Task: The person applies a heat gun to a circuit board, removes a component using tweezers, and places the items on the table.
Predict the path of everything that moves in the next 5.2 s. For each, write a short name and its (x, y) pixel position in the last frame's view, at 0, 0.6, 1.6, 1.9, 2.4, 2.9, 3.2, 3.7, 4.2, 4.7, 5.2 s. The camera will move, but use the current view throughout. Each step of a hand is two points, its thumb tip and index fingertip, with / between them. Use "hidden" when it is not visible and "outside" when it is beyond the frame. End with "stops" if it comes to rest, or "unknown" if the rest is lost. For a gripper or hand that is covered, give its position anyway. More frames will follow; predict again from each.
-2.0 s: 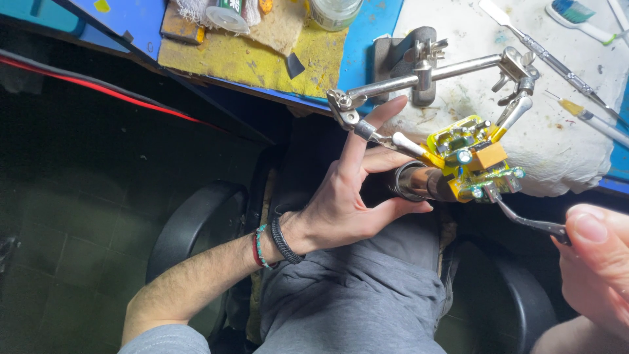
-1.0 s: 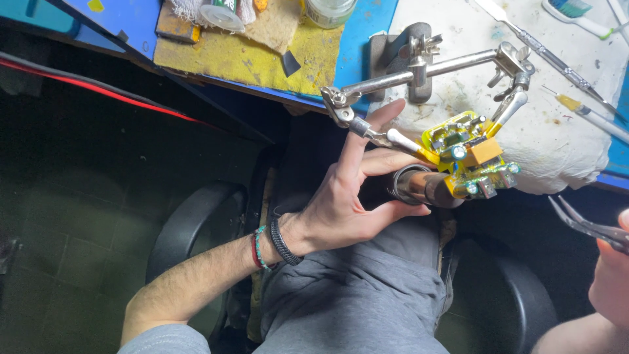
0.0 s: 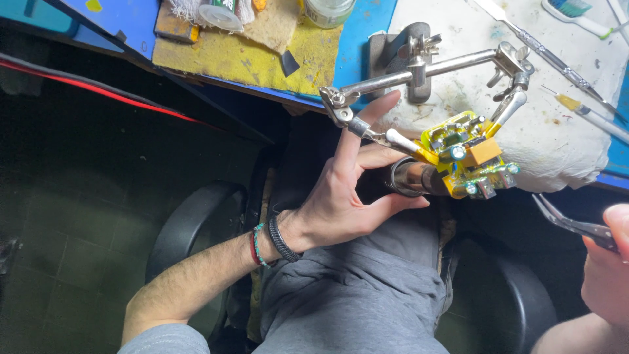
curved black tweezers: (576, 226) (562, 228) (564, 228) (564, 227) (551, 226) (541, 228) (540, 223) stops
left hand: (424, 203)/(420, 142) (423, 207)/(415, 134) (426, 207)/(417, 136) (420, 205)/(418, 140) (422, 202)/(423, 149) (425, 201)/(420, 138) (420, 203)/(419, 148) (426, 203)/(395, 100) (427, 204)/(398, 103) (426, 207)/(398, 103) (426, 206)/(407, 118)
right hand: outside/(628, 253) (608, 229)/(618, 250) (608, 225)/(619, 250) (603, 220)/(620, 252) (585, 212)/(607, 267) (576, 212)/(599, 269) (577, 208)/(599, 276) (576, 208)/(598, 263) (575, 212)/(594, 269) (579, 211)/(594, 263) (572, 215)/(594, 267)

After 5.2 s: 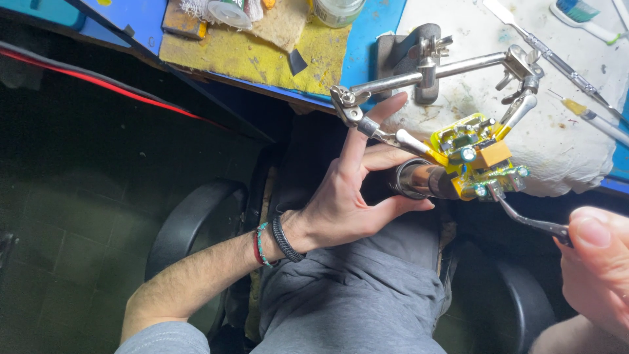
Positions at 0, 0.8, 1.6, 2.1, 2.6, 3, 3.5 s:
curved black tweezers: (538, 224) (601, 227) (599, 227) (580, 228) (547, 230) stops
left hand: (428, 208)/(412, 119) (433, 213)/(409, 118) (429, 213)/(426, 149) (429, 213)/(430, 155) (425, 209)/(424, 150) (426, 209)/(425, 159) (426, 209)/(402, 114)
right hand: (573, 219)/(594, 271) (609, 272)/(589, 258) (625, 239)/(627, 254) (610, 234)/(614, 249) (583, 219)/(603, 263) (579, 216)/(602, 272) (581, 220)/(595, 259)

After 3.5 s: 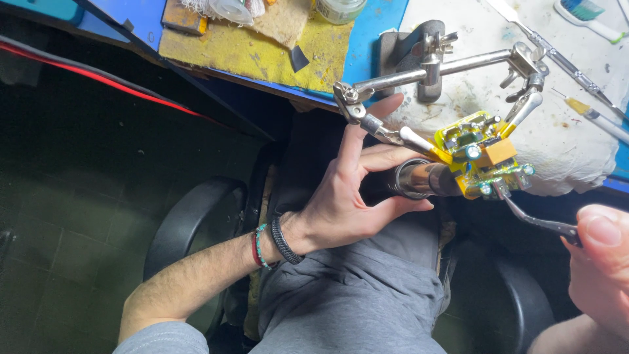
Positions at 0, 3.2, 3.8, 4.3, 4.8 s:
curved black tweezers: (545, 224) (589, 228) (584, 228) (577, 228) (551, 228)
left hand: (428, 207)/(405, 111) (428, 210)/(420, 137) (427, 207)/(424, 144) (425, 206)/(426, 153) (425, 209)/(425, 156)
right hand: (583, 218)/(597, 258) (622, 250)/(615, 240) (623, 232)/(624, 244) (626, 232)/outside (588, 219)/(605, 267)

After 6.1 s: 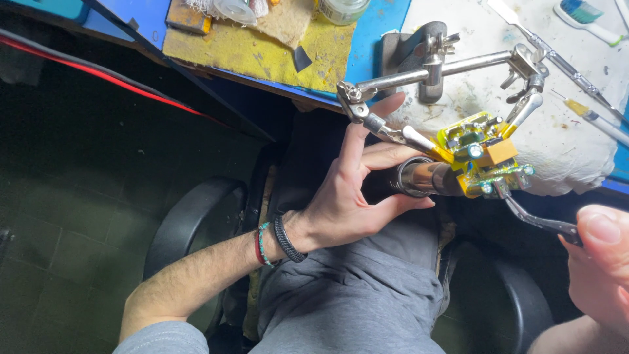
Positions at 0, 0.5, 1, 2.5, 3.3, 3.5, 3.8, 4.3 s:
curved black tweezers: (545, 223) (543, 222) (543, 222) (587, 226) (551, 225) stops
left hand: (431, 205)/(401, 113) (431, 201)/(431, 148) (430, 204)/(432, 147) (428, 203)/(422, 144) (430, 209)/(430, 151) (428, 205)/(425, 147) (428, 208)/(423, 142) (430, 208)/(427, 146)
right hand: (581, 215)/(599, 266) (585, 215)/(591, 254) (581, 220)/(589, 248) (625, 243)/(618, 245) (588, 218)/(606, 265) stops

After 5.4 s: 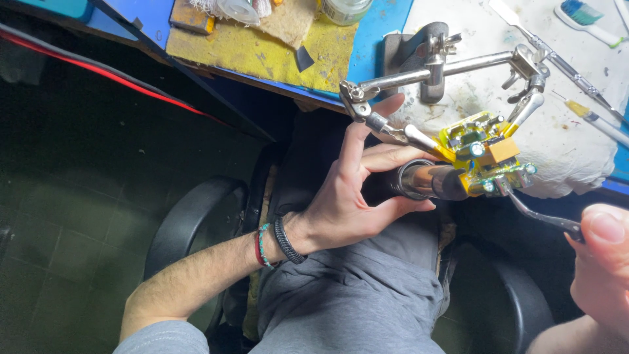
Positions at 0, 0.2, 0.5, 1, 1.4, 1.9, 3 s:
heat gun with metal nozzle: (414, 180) (414, 180) (414, 179) (413, 181) (412, 179) (414, 182) (318, 216)
curved black tweezers: (548, 219) (548, 221) (547, 221) (547, 220) (549, 220) (551, 219) outside
small green component with metal port: (502, 184) (502, 184) (502, 184) (502, 184) (502, 183) (505, 183) (605, 108)
left hand: (429, 208)/(427, 148) (429, 208)/(426, 144) (429, 208)/(425, 143) (429, 208)/(429, 148) (429, 208)/(427, 145) (429, 209)/(429, 148) (340, 239)/(289, 164)
right hand: (588, 215)/(606, 260) (587, 215)/(605, 266) (583, 220)/(603, 273) (583, 219)/(609, 281) (588, 218)/(597, 257) (589, 216)/(600, 262) outside

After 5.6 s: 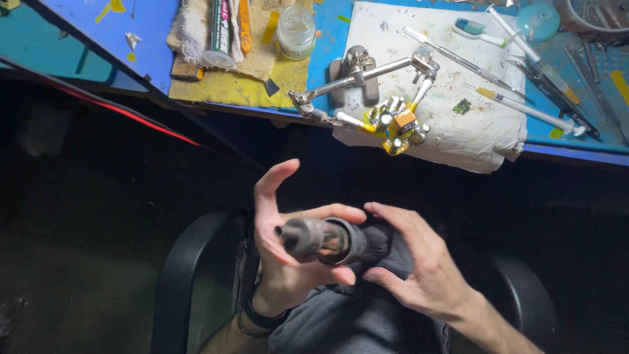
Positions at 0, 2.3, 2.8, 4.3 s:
yellow circuit board: (395, 125) (395, 125) (391, 131) (359, 133)
metal helping-hands clamp stand: (359, 78) (359, 78) (355, 83) (342, 81)
left hand: (347, 280)/(295, 167) (316, 145)/(325, 139) (323, 107)/(332, 117) (307, 98)/(318, 102)
right hand: (369, 268)/(372, 210) (466, 134)/(484, 109) (412, 90)/(428, 86) (589, 78)/(583, 78)

